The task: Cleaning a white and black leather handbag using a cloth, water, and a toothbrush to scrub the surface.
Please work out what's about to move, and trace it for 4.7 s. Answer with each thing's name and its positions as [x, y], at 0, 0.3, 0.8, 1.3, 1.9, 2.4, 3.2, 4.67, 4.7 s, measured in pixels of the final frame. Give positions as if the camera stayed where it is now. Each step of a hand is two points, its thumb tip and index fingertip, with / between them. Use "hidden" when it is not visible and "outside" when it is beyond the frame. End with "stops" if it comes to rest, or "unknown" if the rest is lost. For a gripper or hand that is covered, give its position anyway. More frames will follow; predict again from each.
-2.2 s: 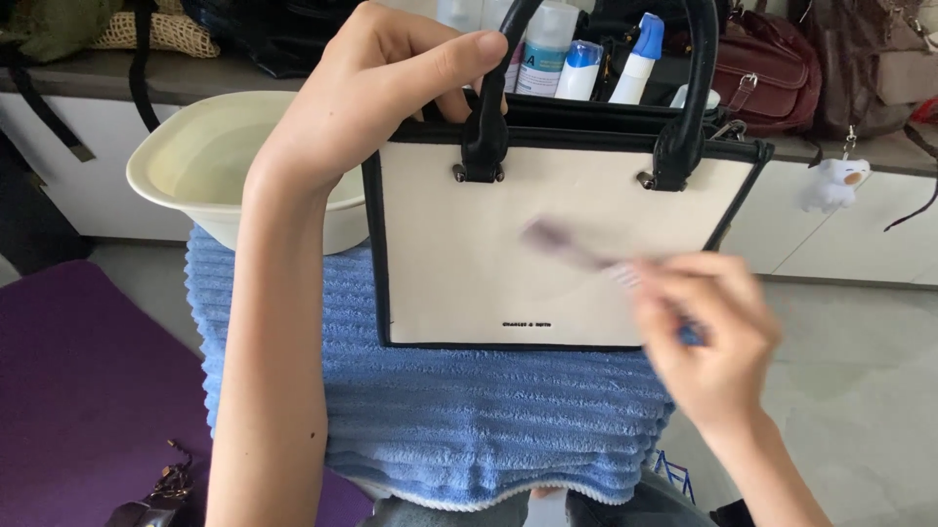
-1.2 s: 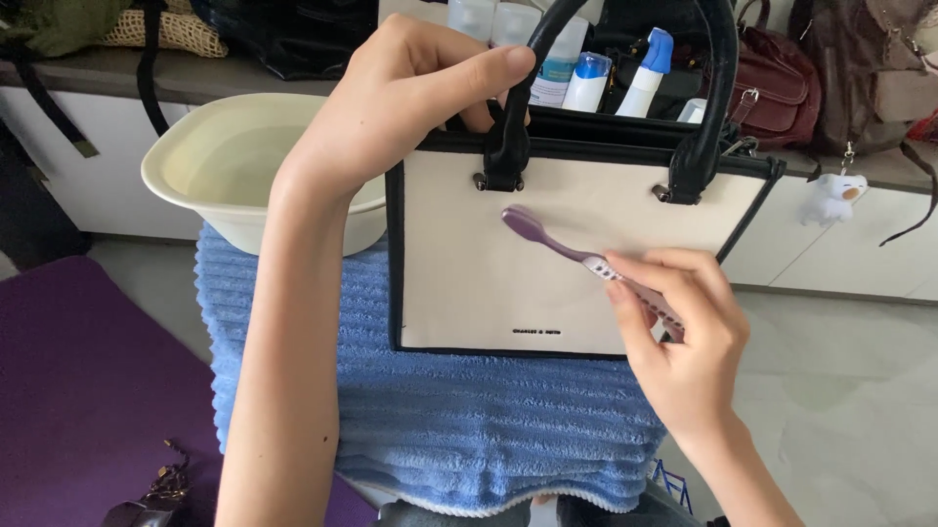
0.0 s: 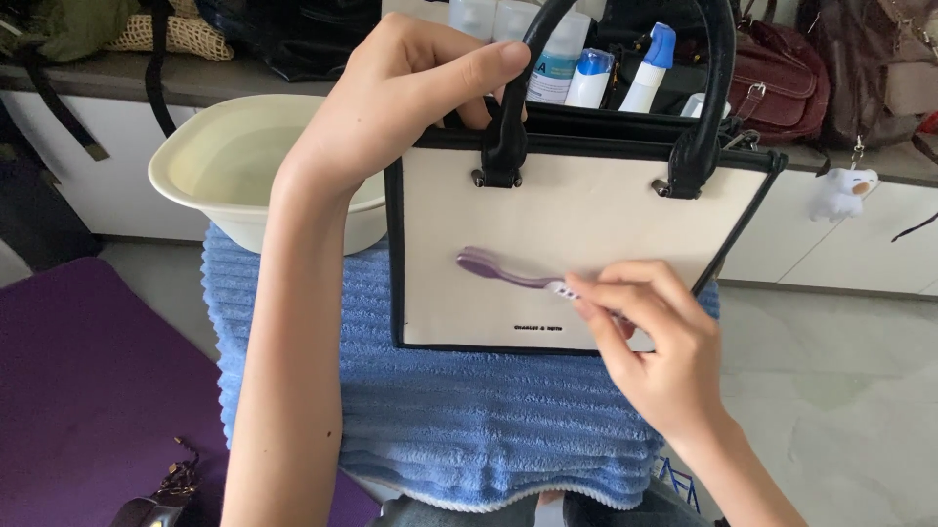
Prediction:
purple and white toothbrush: [554, 285] [553, 292] [603, 266] [564, 291] [640, 254] [601, 283] [679, 253] [625, 290] [623, 290]
left hand: [524, 53]/[450, 130] [527, 51]/[452, 132] [524, 54]/[454, 133] [522, 53]/[469, 133] [523, 54]/[450, 135] stops
right hand: [583, 299]/[573, 287] [583, 306]/[574, 292] [625, 285]/[626, 263] [589, 308]/[585, 297] [660, 276]/[662, 258] [625, 301]/[624, 283] [692, 273]/[700, 257] [658, 302]/[658, 290] [648, 307]/[647, 294]

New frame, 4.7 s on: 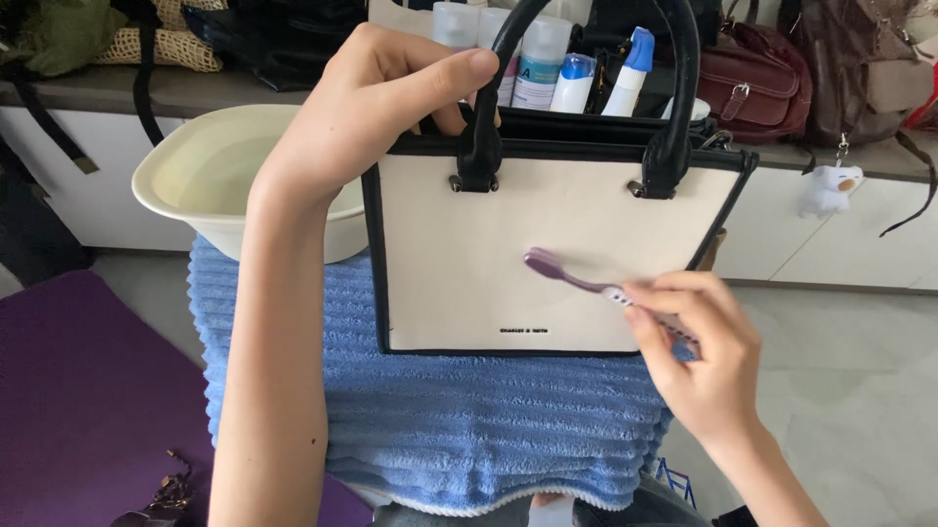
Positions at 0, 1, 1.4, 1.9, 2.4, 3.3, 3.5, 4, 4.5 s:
purple and white toothbrush: [608, 291] [594, 274] [577, 272] [546, 281] [570, 264] [631, 245] [582, 266] [606, 253] [557, 288]
left hand: [493, 62]/[422, 138] [495, 59]/[409, 131] [498, 60]/[394, 117] [498, 60]/[421, 137] [496, 56]/[420, 135] [495, 58]/[420, 135] [494, 57]/[403, 124] [494, 59]/[402, 128] [493, 59]/[426, 132]
right hand: [633, 308]/[631, 294] [619, 291]/[616, 281] [601, 289]/[602, 280] [574, 296]/[572, 290] [588, 283]/[593, 269] [648, 265]/[652, 252] [603, 283]/[604, 269] [626, 271]/[629, 262] [581, 305]/[580, 293]

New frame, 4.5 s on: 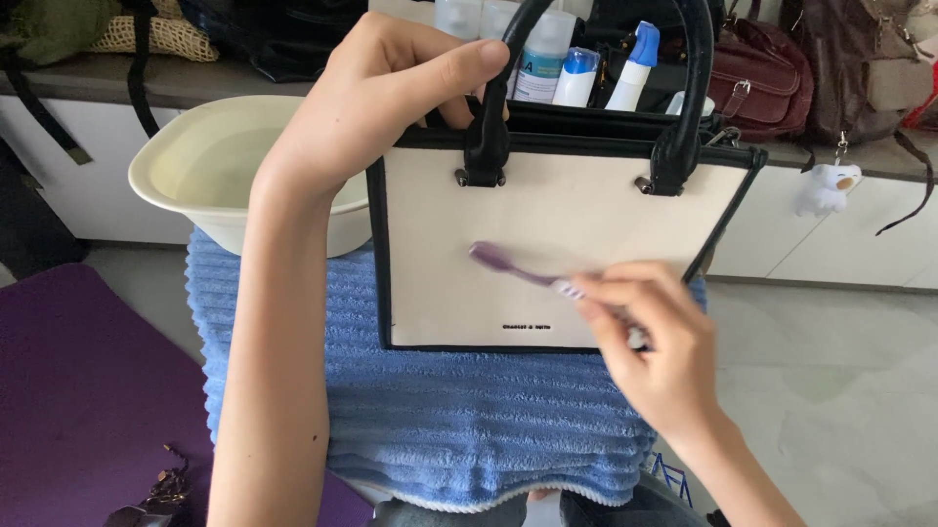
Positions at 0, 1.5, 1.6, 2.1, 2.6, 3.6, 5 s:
purple and white toothbrush: [560, 285] [580, 266] [553, 278] [596, 251] [539, 278] [501, 311] [490, 340]
left hand: [502, 52]/[432, 126] [502, 51]/[451, 132] [502, 51]/[455, 131] [503, 49]/[443, 131] [506, 48]/[437, 131] [505, 46]/[444, 130] [502, 52]/[433, 133]
right hand: [584, 303]/[584, 291] [601, 285]/[603, 274] [582, 291]/[577, 285] [613, 269]/[619, 254] [566, 296]/[562, 280] [532, 316]/[522, 311] [523, 338]/[508, 335]

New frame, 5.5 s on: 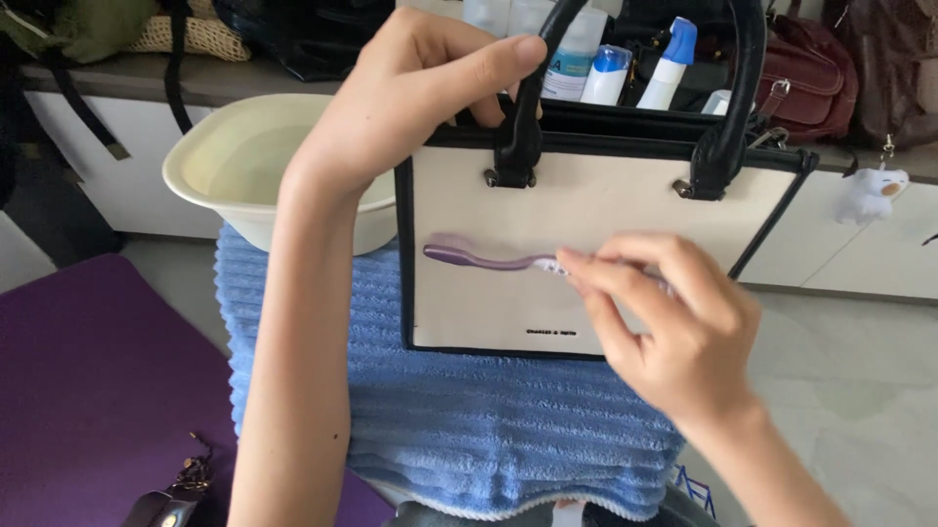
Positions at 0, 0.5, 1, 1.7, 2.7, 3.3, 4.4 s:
purple and white toothbrush: [541, 262] [584, 285] [600, 261] [580, 263] [570, 300] [627, 284] [604, 290]
right hand: [576, 262]/[572, 261] [616, 300]/[610, 299] [625, 279]/[629, 273] [620, 282]/[603, 274] [608, 305]/[592, 303] [660, 301]/[658, 305] [641, 304]/[628, 298]

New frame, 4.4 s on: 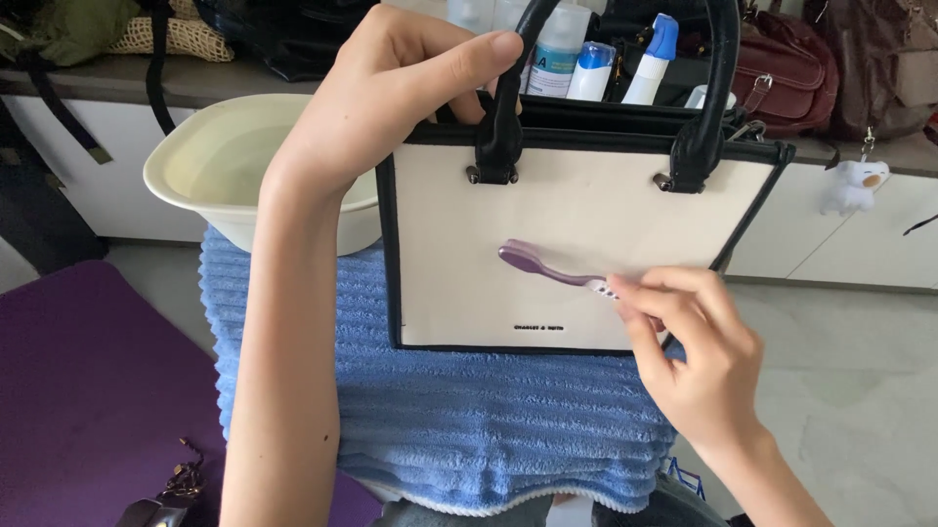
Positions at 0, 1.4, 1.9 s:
purple and white toothbrush: [594, 284] [642, 248] [643, 266]
right hand: [631, 298]/[618, 291] [667, 270]/[667, 254] [674, 286]/[670, 267]

